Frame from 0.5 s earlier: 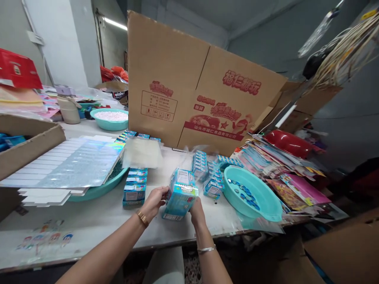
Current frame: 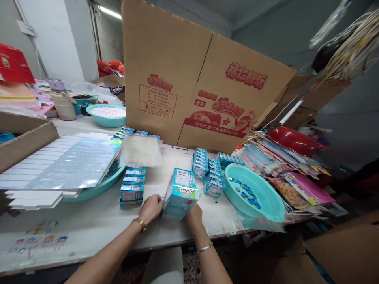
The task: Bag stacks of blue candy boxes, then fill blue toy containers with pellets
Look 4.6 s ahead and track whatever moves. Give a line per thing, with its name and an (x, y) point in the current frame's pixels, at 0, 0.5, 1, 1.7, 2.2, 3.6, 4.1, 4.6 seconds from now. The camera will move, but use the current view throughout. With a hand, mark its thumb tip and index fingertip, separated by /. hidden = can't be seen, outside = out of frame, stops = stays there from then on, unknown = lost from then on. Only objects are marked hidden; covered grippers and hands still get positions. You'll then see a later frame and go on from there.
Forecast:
stack of blue candy boxes: (181, 194) (180, 193) (176, 210) (176, 216) (175, 216) (177, 159) stops
stack of blue candy boxes: (214, 177) (214, 177) (214, 177) (214, 177) (214, 177) (216, 178) (213, 188) (207, 205)
clear plastic bag: (181, 192) (180, 192) (173, 228) (174, 231) (174, 226) (176, 161) stops
left hand: (165, 202)/(161, 205) (168, 186)/(171, 197) (167, 184)/(170, 182) (174, 174)/(174, 182) unknown
right hand: (184, 204)/(182, 201) (185, 199)/(179, 198) (192, 189)/(190, 183) (188, 178)/(184, 185) (200, 221)/(193, 212) (204, 184)/(228, 188) unknown

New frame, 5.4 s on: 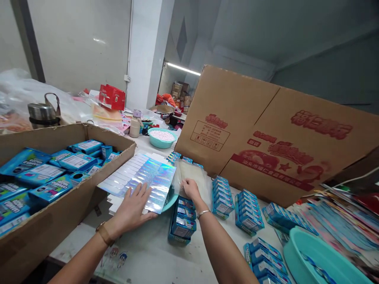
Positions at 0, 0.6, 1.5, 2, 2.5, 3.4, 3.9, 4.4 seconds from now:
clear plastic bag: (194, 180) (192, 229) outside outside outside outside outside (301, 236)
left hand: (155, 212)/(153, 189) (186, 200)/(182, 196) outside/(231, 264) (202, 235)/(192, 233) (261, 253)/(247, 246) outside outside (267, 254)/(265, 261)
right hand: (181, 178)/(184, 187) (185, 273)/(184, 279) outside/(191, 279) outside outside outside outside outside

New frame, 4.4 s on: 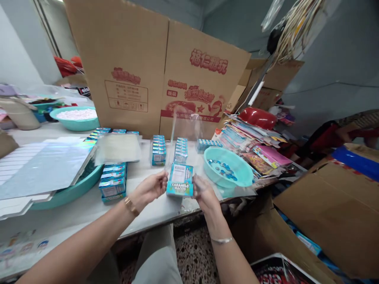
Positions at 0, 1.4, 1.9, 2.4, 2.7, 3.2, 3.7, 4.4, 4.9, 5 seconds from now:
stack of blue candy boxes: (180, 180) (182, 177) (178, 182) (174, 188) (169, 198) stops
clear plastic bag: (184, 150) (182, 173) (179, 184) (174, 200) (168, 201) (169, 201) (169, 200) (168, 205) stops
right hand: (194, 175)/(195, 184) (185, 180)/(184, 180) unknown

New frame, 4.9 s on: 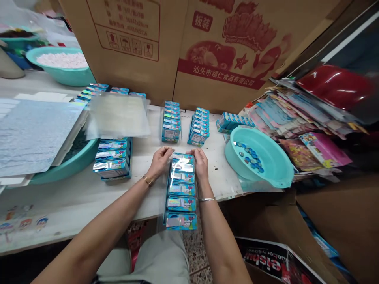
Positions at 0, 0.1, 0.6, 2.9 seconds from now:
stack of blue candy boxes: (182, 191) (181, 192) (181, 191) (170, 106)
clear plastic bag: (180, 199) (179, 200) (179, 197) (170, 108)
left hand: (172, 149)/(172, 151) (163, 152)/(164, 150) (165, 188)/(169, 174) (22, 226)/(84, 202)
right hand: (197, 151)/(194, 152) (206, 157)/(201, 154) (198, 194)/(189, 181) (101, 107)/(109, 121)

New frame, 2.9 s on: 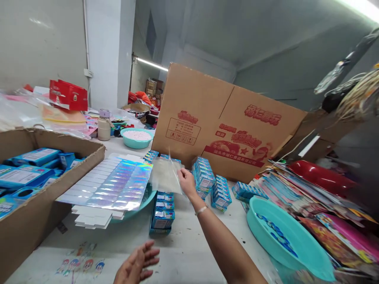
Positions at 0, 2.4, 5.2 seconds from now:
stack of blue candy boxes: (221, 192) (225, 208) (215, 209)
clear plastic bag: (172, 170) (236, 265) (225, 186)
left hand: (142, 244)/(153, 242) (196, 242)/(228, 246) (213, 195)/(213, 197)
right hand: (179, 171)/(179, 179) (231, 228)/(248, 228) (227, 207)/(234, 214)

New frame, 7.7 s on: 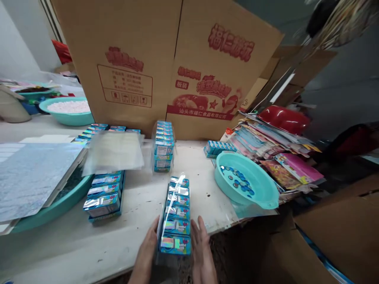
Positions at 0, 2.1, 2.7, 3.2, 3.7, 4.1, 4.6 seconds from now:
stack of blue candy boxes: (176, 215) (178, 157) stops
stack of blue candy boxes: (105, 195) (105, 195) (105, 195) (101, 197) (132, 231) stops
clear plastic bag: (175, 222) (178, 159) stops
clear plastic bag: hidden (94, 153) outside outside outside hidden hidden
right hand: (206, 236)/(199, 219) (105, 155)/(106, 161) outside (91, 217)/(127, 192) (154, 278)/(176, 234) outside outside

